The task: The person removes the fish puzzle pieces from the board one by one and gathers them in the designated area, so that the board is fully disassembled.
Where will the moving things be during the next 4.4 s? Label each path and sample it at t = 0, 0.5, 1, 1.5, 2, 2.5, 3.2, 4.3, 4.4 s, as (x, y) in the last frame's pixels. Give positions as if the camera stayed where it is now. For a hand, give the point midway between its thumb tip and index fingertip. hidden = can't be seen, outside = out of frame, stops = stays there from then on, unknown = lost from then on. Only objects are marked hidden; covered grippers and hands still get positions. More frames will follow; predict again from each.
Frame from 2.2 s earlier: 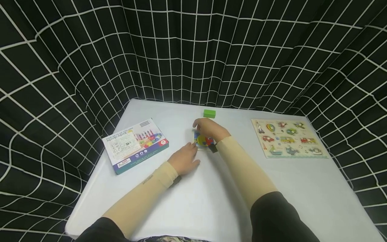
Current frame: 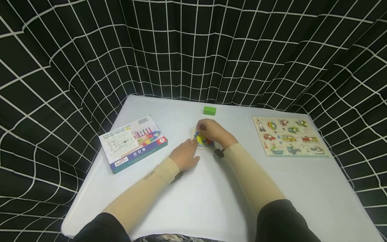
blue corner puzzle piece: (199, 132) (220, 134) (219, 134) hidden hidden hidden (220, 134) stops
blue and yellow edge puzzle piece: (204, 134) (204, 134) (204, 134) (203, 133) (202, 133) (203, 132) (218, 126) (229, 136) (229, 136)
right hand: (202, 132) (225, 130) (223, 132) (205, 132) (203, 134) (205, 131) (223, 126) (226, 128) (219, 131)

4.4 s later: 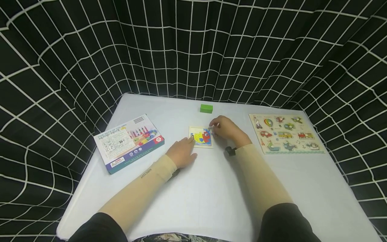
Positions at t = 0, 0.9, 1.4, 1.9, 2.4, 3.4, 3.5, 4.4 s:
blue corner puzzle piece with red patch: (207, 132) (207, 131) (210, 130) (234, 129) (237, 134) stops
right hand: (216, 129) (209, 134) (212, 130) (238, 126) (241, 133) (198, 135) stops

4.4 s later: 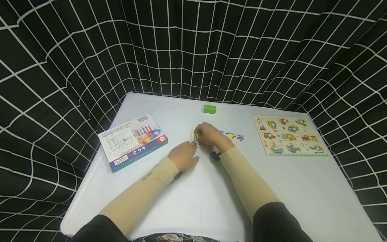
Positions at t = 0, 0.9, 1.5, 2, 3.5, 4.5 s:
blue and yellow patterned puzzle piece: (197, 136) (198, 136) (223, 139) (221, 142) hidden hidden
right hand: (200, 136) (203, 134) (229, 136) (227, 140) (208, 136) (212, 134)

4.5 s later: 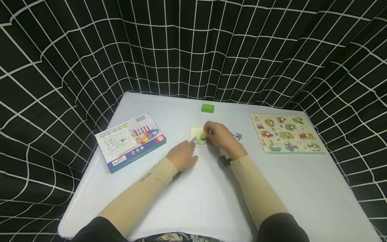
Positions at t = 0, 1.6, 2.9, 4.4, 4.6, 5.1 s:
yellow puzzle piece: (205, 135) (228, 140) hidden (231, 142) stops
red fish-face puzzle piece: (208, 136) (208, 136) (208, 136) (240, 144) stops
right hand: (210, 134) (231, 138) (211, 140) (245, 144) (241, 141) (199, 139)

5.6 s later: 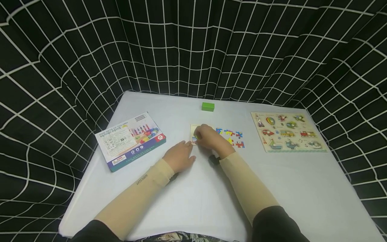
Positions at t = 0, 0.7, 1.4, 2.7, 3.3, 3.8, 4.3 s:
blue corner puzzle piece with yellow patch: (195, 138) (197, 138) (222, 147) hidden hidden hidden (221, 150)
yellow and blue fish-belly puzzle piece: (202, 140) (202, 140) (202, 140) (202, 139) (204, 139) (215, 136) (231, 149)
right hand: (199, 139) (202, 138) (228, 144) (204, 142) (206, 142) (219, 136) (237, 149)

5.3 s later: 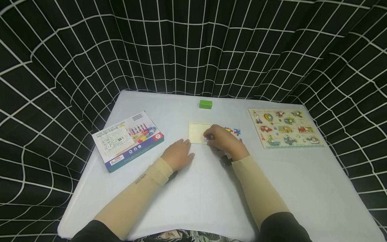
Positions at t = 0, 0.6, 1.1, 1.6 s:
red and blue corner puzzle piece: (208, 138) (208, 135) (209, 136) (240, 144)
right hand: (210, 140) (211, 140) (213, 138) (241, 138)

